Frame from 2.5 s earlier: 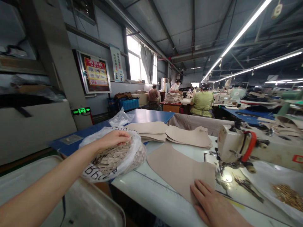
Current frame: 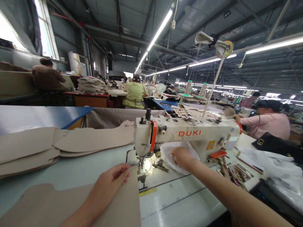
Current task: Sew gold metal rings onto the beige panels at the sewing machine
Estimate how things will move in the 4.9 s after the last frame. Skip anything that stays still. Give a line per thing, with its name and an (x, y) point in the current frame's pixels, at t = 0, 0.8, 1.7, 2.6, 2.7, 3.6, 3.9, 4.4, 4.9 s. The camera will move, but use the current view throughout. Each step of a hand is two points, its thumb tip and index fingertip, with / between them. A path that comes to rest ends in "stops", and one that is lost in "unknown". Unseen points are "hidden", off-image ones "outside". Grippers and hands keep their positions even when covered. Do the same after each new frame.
beige panel: (83, 205) (65, 219) stops
small beige strip: (131, 167) (135, 175) (138, 177) (134, 184) (133, 184) (132, 184) (132, 184) (135, 181) (136, 178)
gold metal ring: hidden (155, 171) (142, 178) (136, 184) (135, 184) (132, 185) (133, 185) (134, 182) (134, 179)
left hand: (130, 171)/(131, 172) (133, 178)/(138, 179) (133, 180)/(138, 182) (137, 184)/(134, 183) (136, 182)/(132, 181) (129, 188)/(130, 189) (128, 188)/(130, 189) (131, 185)/(131, 185) (135, 182)/(132, 179)
right hand: (176, 157)/(175, 161) (157, 174)/(159, 175) (142, 180)/(140, 181) (136, 185)/(138, 183) (134, 184)/(137, 183) (135, 195)/(136, 185) (136, 194)/(134, 184) (141, 183)/(138, 187) (140, 181)/(141, 183)

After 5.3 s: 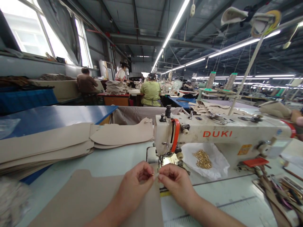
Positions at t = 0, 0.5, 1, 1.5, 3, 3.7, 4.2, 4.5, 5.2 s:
beige panel: (99, 199) (99, 199) (99, 199) (97, 214) (102, 213) (104, 207) (105, 205) (105, 205) (104, 209)
left hand: (154, 177)/(151, 177) (156, 177)/(156, 182) (152, 176)/(155, 177) (144, 179)/(150, 178) (154, 176)/(156, 183) (155, 177)/(155, 185) (157, 175)/(157, 182) stops
right hand: (159, 178)/(160, 177) (160, 177)/(159, 181) (163, 180)/(161, 185) (160, 180)/(158, 182) (166, 185)/(162, 185) (159, 197)/(159, 197) (159, 196)/(158, 199) (159, 197)/(158, 199) (159, 195)/(158, 196)

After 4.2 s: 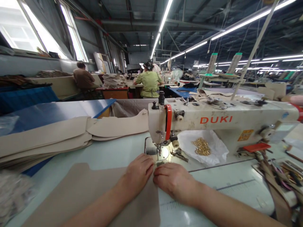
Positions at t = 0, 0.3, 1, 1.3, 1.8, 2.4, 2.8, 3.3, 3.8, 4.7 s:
beige panel: (102, 192) (102, 192) (100, 196) (97, 198) (106, 189) (115, 174) (114, 175) (114, 177) (112, 182) (114, 175)
small beige strip: (156, 165) (156, 165) (156, 165) (156, 163) (158, 159) (160, 152) stops
left hand: (153, 164)/(154, 170) (154, 163)/(154, 170) (154, 164)/(155, 170) (153, 165)/(156, 170) (156, 161)/(159, 165) (158, 154)/(160, 157) (157, 153)/(161, 156) (157, 154)/(161, 156) (156, 162)/(161, 158) (155, 159)/(159, 155)
right hand: (156, 183)/(155, 185) (156, 183)/(155, 185) (156, 182)/(155, 183) (156, 178)/(156, 178) (159, 174)/(160, 173) (161, 165)/(161, 164) (161, 164)/(161, 163) (161, 166)/(160, 164) (161, 169)/(160, 169) (160, 166)/(159, 167)

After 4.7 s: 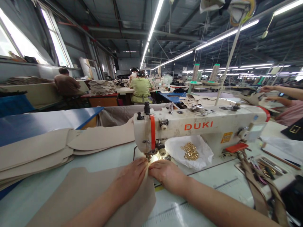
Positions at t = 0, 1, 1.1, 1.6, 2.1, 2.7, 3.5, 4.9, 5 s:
beige panel: (98, 194) outside outside outside outside (102, 136) (97, 144) stops
beige panel: (31, 145) (31, 145) (31, 145) (31, 145) (31, 145) (31, 145) outside outside outside
small beige strip: (149, 163) (139, 179) (141, 177) (139, 177) hidden hidden hidden hidden hidden
left hand: (145, 170)/(149, 164) (135, 183)/(142, 179) (138, 178)/(142, 179) (132, 189)/(136, 177) outside (112, 145)/(115, 141) (40, 156)/(34, 156) outside outside
right hand: (150, 177)/(149, 177) (140, 199)/(141, 200) (142, 197)/(142, 198) (141, 197)/(141, 201) (142, 195)/(135, 189) (146, 188)/(139, 190) (146, 189)/(141, 189) (144, 205)/(136, 196) (144, 205)/(136, 196)

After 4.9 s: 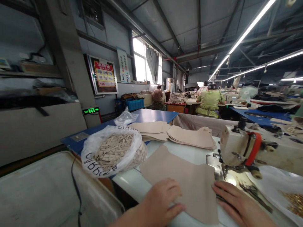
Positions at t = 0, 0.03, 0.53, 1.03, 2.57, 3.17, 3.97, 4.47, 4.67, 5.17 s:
beige panel: (182, 178) (182, 177) (180, 179) (180, 179) (179, 162) stops
small beige strip: hidden hidden hidden (134, 143) (205, 158) (206, 163) (214, 170) (216, 173) (216, 173) (212, 169)
gold metal ring: hidden hidden hidden hidden hidden (240, 189) (219, 173) (220, 175) (219, 173) (216, 171)
left hand: (182, 203)/(180, 195) (176, 194)/(176, 188) (113, 148)/(115, 151) (134, 142)/(137, 142) (203, 159)/(204, 159) (205, 165)/(207, 165) (211, 170)/(212, 171) (218, 174)/(214, 174) (218, 175)/(213, 172) (214, 167)/(212, 169)

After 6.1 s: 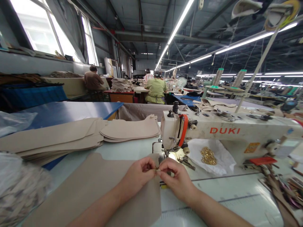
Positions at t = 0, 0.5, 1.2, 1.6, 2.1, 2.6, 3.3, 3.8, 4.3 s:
beige panel: (107, 185) (107, 185) (107, 185) (107, 185) (107, 185) (107, 185) (106, 192) (108, 204) (111, 203)
left hand: (156, 173)/(153, 171) (155, 174)/(153, 172) (157, 171)/(153, 169) (158, 169)/(153, 168) (157, 170)/(155, 169) (158, 171)/(158, 174) (150, 170)/(152, 166) (155, 175)/(158, 170) (159, 170)/(160, 178)
right hand: (159, 173)/(160, 175) (159, 174)/(159, 174) (160, 169)/(162, 171) (159, 169)/(163, 169) (160, 170)/(162, 173) (161, 171)/(161, 173) (164, 172)/(166, 173) (159, 168)/(164, 169) unknown

